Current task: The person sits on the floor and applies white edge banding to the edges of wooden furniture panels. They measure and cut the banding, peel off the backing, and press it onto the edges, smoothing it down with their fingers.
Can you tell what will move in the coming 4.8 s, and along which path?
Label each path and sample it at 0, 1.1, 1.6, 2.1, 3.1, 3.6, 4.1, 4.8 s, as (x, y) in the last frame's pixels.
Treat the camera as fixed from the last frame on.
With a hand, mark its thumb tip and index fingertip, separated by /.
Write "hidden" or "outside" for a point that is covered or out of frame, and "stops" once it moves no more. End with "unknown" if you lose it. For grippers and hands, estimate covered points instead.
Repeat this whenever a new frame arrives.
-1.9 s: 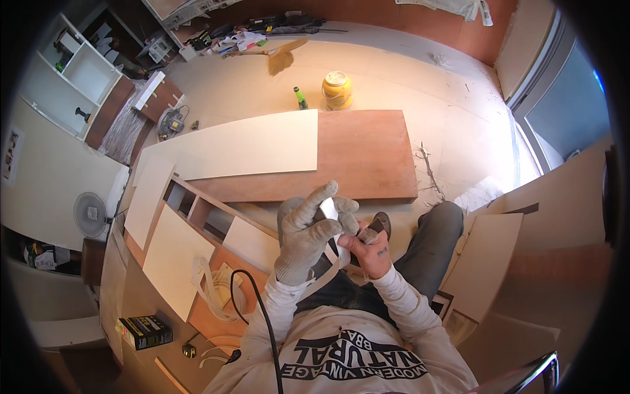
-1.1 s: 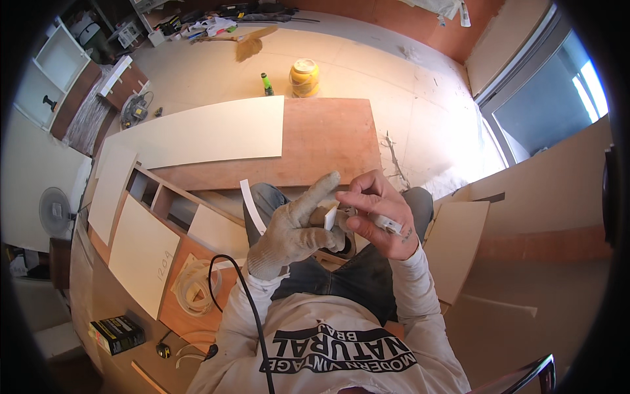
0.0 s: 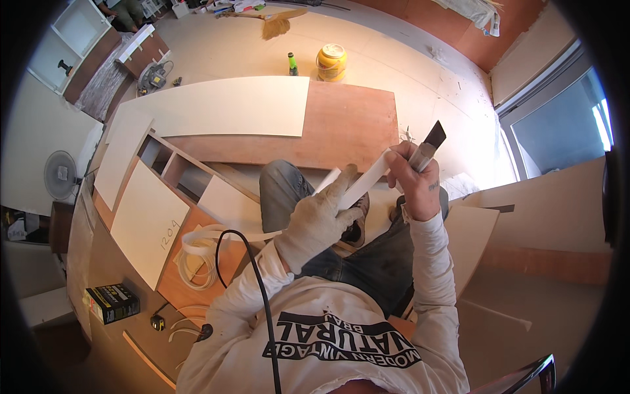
roll of white edge banding: (202, 254) (258, 200) (251, 250) (256, 234) (201, 240) (216, 196) (252, 165) (263, 160)
white edge banding strip: (362, 184) (373, 174) (374, 171) (380, 160) (382, 133) (363, 153) (394, 153) (360, 157)
utility knife: (426, 148) (467, 118) (495, 114) (504, 118) (463, 127) (444, 146) (452, 149) hidden
left hand: (356, 210)/(351, 168) (327, 221)/(326, 227) (295, 218)/(296, 228) (288, 202)/(283, 208) (310, 139)/(306, 141) (330, 152)/(328, 153) (336, 161)/(330, 164) (326, 158)/(315, 164)
right hand: (388, 157)/(384, 160) (440, 122)/(438, 125) (473, 116)/(473, 120) (483, 123)/(482, 128) (450, 131)/(448, 136) (433, 149)/(433, 152) (441, 151)/(440, 154) (388, 245)/(393, 245)

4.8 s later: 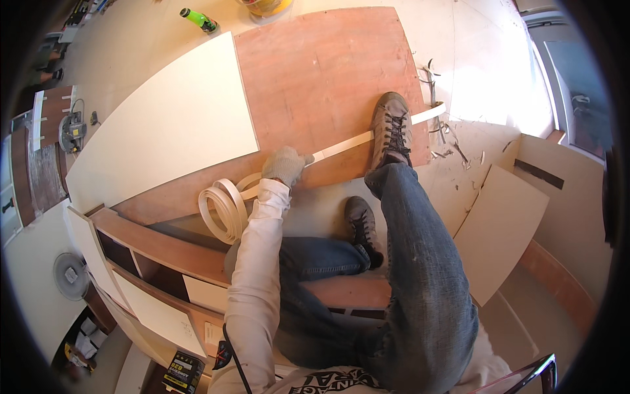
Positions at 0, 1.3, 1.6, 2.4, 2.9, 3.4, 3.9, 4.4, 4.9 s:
white edge banding strip: (362, 139) (359, 140) (400, 124) stops
left hand: (311, 160)/(298, 171) (324, 148)/(303, 157) (321, 148)/(303, 154) (323, 150)/(302, 162) (320, 152)/(304, 169) stops
right hand: (416, 233)/(422, 228) (336, 171)/(340, 152) (334, 169)/(338, 154) (338, 195)/(340, 166) (336, 197)/(338, 165) (330, 190)/(326, 161) stops

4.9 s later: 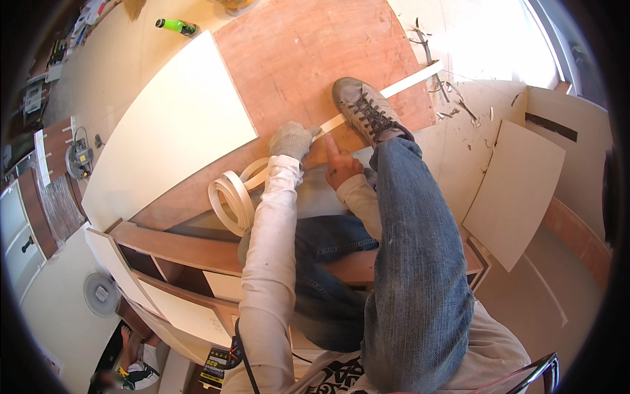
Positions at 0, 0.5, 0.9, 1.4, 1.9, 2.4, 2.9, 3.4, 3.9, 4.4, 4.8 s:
white edge banding strip: (396, 88) (393, 88) (396, 88) (396, 88) (398, 88) (395, 88) (399, 87) (400, 84) (336, 120) (358, 107) (355, 108)
utility knife: (324, 133) (326, 137) (329, 137) (324, 131) (325, 130) (324, 131) (334, 139) (425, 102) (340, 57) (337, 88) (337, 88)
left hand: (317, 128)/(305, 148) (316, 128)/(305, 147) (318, 127)/(304, 146) (316, 127)/(305, 145) (318, 127)/(306, 146) (316, 127)/(305, 144) (315, 125)/(303, 143) (320, 129)/(309, 137) (324, 127)/(312, 131) stops
right hand: (334, 165)/(328, 135) (337, 169)/(331, 138) (341, 170)/(334, 141) (337, 159)/(328, 134) (336, 159)/(327, 133) (333, 164)/(327, 134) (345, 171)/(338, 144) (432, 127)/(430, 104) (369, 72)/(356, 51) (417, 97)/(423, 76) (396, 91)/(417, 62)

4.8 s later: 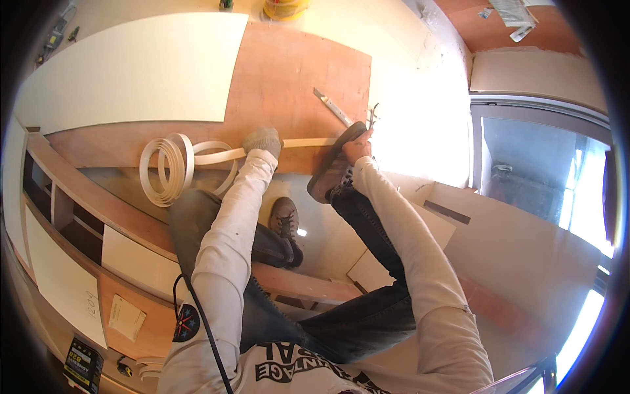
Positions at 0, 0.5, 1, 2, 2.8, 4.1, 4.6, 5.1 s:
roll of white edge banding: (167, 169) (171, 168) (310, 381) (306, 320) (251, 242) (190, 254) (290, 359) (377, 368)
white edge banding strip: (310, 143) (308, 148) (359, 357) (333, 303) (519, 209) (389, 232) (476, 247) (325, 367)
white edge banding strip: hidden hidden hidden hidden (507, 233) (350, 240) hidden hidden
left hand: (280, 144)/(269, 142) (303, 151)/(287, 143) outside/(287, 367) (299, 334)/(280, 322) (257, 242)/(241, 245) (193, 251)/(185, 235) (333, 378)/(305, 303) (368, 385)/(389, 344)
right hand: (346, 145)/(370, 132) (326, 155)/(326, 131) (368, 335)/(367, 344) (350, 298)/(356, 282) (492, 241)/(490, 232) (382, 242)/(381, 240) (509, 263)/(509, 251) (374, 356)/(376, 344)

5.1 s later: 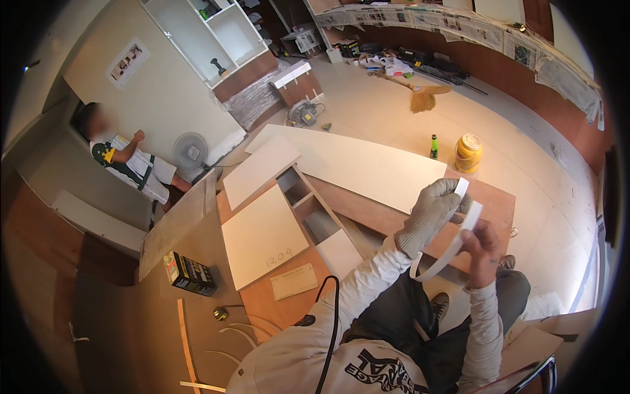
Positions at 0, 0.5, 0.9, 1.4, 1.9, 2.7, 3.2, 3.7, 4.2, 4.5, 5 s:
roll of white edge banding: (461, 189) (462, 200) (461, 215) (463, 225) (457, 240) (444, 266) (442, 262) (434, 252) (448, 224) (453, 234) (403, 253)
white edge banding strip: (448, 254) (454, 233) (450, 241) (464, 229) (449, 253) (454, 264) (452, 259) (443, 250) (467, 216) (490, 220) (515, 219)
left hand: (459, 195)/(464, 187) (455, 209)/(463, 201) (458, 223)/(466, 214) (459, 234)/(464, 225) (456, 240)/(459, 240) (447, 256)/(449, 265) (448, 250)/(444, 262) (462, 236)/(456, 245) (446, 231)/(446, 234) (448, 240)/(449, 245) (449, 233)/(444, 242)
right hand: (469, 231)/(469, 225) (460, 230)/(458, 227) (456, 232)/(458, 234) (466, 235)/(475, 214) (465, 241)/(468, 229) (467, 255)/(460, 255) (459, 254)/(453, 254) (464, 240)/(464, 237) (497, 203)/(497, 200) (549, 189)/(548, 187) (590, 194)/(588, 192)

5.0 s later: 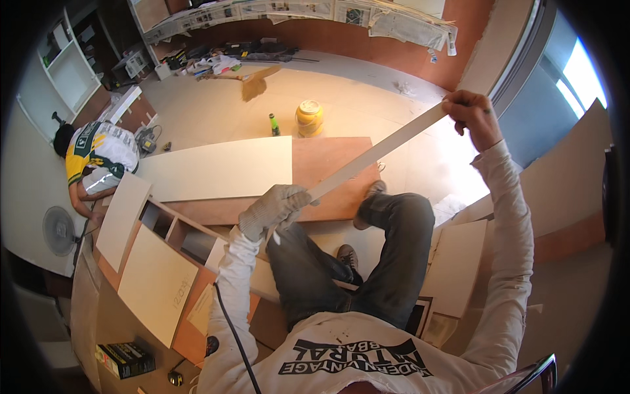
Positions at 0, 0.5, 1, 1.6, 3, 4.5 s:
roll of white edge banding: (279, 234) (362, 171) (377, 179) (362, 192) (277, 224) (309, 230)
white edge banding strip: (372, 156) (377, 160) (384, 174) (370, 189) (366, 175) (377, 183)
left hand: (312, 196)/(312, 206) (373, 192)/(363, 160) (375, 193)/(373, 162) (362, 207)/(360, 181) (314, 204)/(310, 216) (331, 192)/(329, 197)
right hand: (447, 106)/(444, 105) (404, 141)/(401, 141) (394, 170)/(386, 173) (384, 178)/(373, 181) (435, 140)/(434, 141) (428, 169)/(426, 172)

